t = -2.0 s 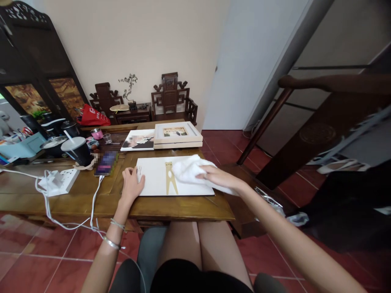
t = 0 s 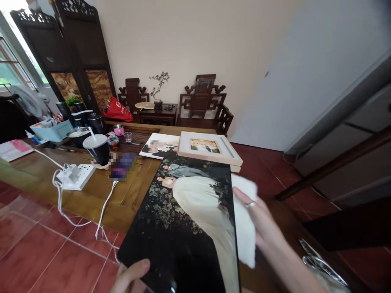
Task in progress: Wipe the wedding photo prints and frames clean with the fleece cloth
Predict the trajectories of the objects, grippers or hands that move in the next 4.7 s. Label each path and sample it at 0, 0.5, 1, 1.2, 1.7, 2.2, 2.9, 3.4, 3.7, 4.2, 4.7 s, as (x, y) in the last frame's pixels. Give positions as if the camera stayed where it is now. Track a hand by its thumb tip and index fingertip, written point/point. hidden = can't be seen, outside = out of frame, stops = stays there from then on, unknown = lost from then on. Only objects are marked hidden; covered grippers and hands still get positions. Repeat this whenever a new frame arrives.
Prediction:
white fleece cloth: (244, 216) (221, 201) (224, 211) stops
dark wedding photo print with white back: (186, 218) (155, 207) (153, 193) (152, 189) (150, 165) (157, 154) (161, 157) (162, 156) (162, 156) hidden hidden
light wooden framed wedding photo: (206, 146) (206, 146) (206, 146) (206, 146) (206, 146) (206, 146) (206, 146) (206, 146) (206, 146) (208, 143) (221, 128)
right hand: (231, 190)/(227, 191) (209, 218)/(222, 224) (165, 159)/(163, 155) (163, 160)/(162, 154) (163, 148)/(163, 145) (164, 146)/(161, 144) (164, 154)/(163, 151) (188, 142)/(184, 141) (232, 149)/(231, 145) (231, 151)/(233, 156) (269, 140)/(258, 147)

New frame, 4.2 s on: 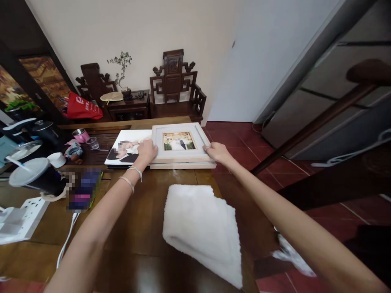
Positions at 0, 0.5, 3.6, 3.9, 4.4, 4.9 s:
white fleece cloth: (203, 225) (203, 225) (319, 274) (271, 204) (224, 221) (187, 182)
light wooden framed wedding photo: (179, 142) (184, 133) (168, 252) (177, 236) (177, 234) (175, 237)
left hand: (159, 148)/(155, 148) (145, 141)/(148, 143) (126, 257)/(129, 251) (140, 238)/(145, 232) (137, 230)/(135, 206) (136, 231)/(148, 211)
right hand: (204, 146)/(206, 151) (237, 141)/(227, 148) (327, 267)/(342, 248) (284, 259)/(273, 258) (251, 275)/(217, 260) (193, 209)/(173, 200)

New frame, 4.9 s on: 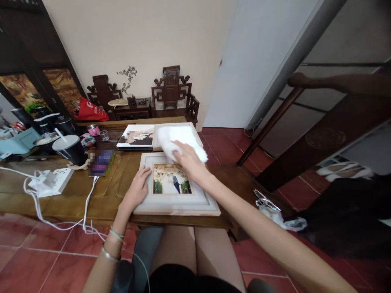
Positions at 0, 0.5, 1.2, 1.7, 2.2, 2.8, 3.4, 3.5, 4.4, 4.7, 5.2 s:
white fleece cloth: (180, 144) (183, 155) (206, 171) (212, 187) (204, 171) (172, 190) (198, 163) (174, 152) (213, 186) (202, 163) (211, 186)
right hand: (184, 160)/(171, 156) (181, 164)/(172, 163) (214, 186)/(195, 182) (222, 209)/(199, 207) (211, 189)/(192, 187) (168, 211)/(157, 211) (197, 174)/(185, 167) (171, 165)/(162, 162) (217, 204)/(199, 204) (203, 175)/(188, 170) (215, 204)/(196, 202)

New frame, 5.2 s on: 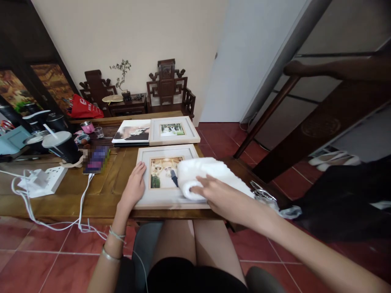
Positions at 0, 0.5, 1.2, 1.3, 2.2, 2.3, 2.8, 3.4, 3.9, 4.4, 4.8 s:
white fleece cloth: (209, 177) (191, 152) (191, 198) (189, 188) (199, 189) (195, 190) (186, 147) (189, 183) (184, 153) (186, 178) (167, 150)
right hand: (212, 196)/(193, 195) (190, 166)/(175, 158) (208, 226)/(179, 225) (198, 214)/(172, 208) (208, 211)/(188, 213) (204, 217)/(183, 217) (183, 161)/(170, 156) (193, 205)/(171, 203) (181, 167)/(167, 164) (192, 199)/(171, 198) (161, 163)/(151, 161)

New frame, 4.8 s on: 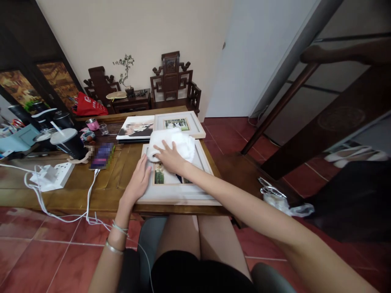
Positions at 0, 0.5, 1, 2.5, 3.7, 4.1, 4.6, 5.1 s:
white fleece cloth: (171, 146) (179, 180) (177, 179) (220, 164) (212, 150) (219, 168) (204, 154) (199, 160)
right hand: (165, 159)/(155, 157) (174, 200)/(164, 201) (163, 200)/(161, 203) (227, 186)/(209, 184) (212, 165)/(199, 167) (221, 185)/(201, 183) (198, 170)/(188, 168) (205, 180)/(181, 171)

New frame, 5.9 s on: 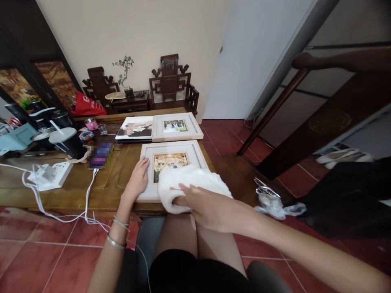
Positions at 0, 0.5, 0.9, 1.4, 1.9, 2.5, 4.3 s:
white fleece cloth: (191, 186) (185, 149) (183, 177) (168, 152) (184, 162) (210, 177) (217, 174)
left hand: (147, 168)/(152, 160) (146, 170)/(152, 160) (147, 168)/(151, 161) (149, 164)/(148, 152) (148, 167)/(152, 160) stops
right hand: (197, 207)/(178, 210) (182, 163)/(168, 159) (187, 197)/(166, 195) (157, 167)/(151, 165) unknown

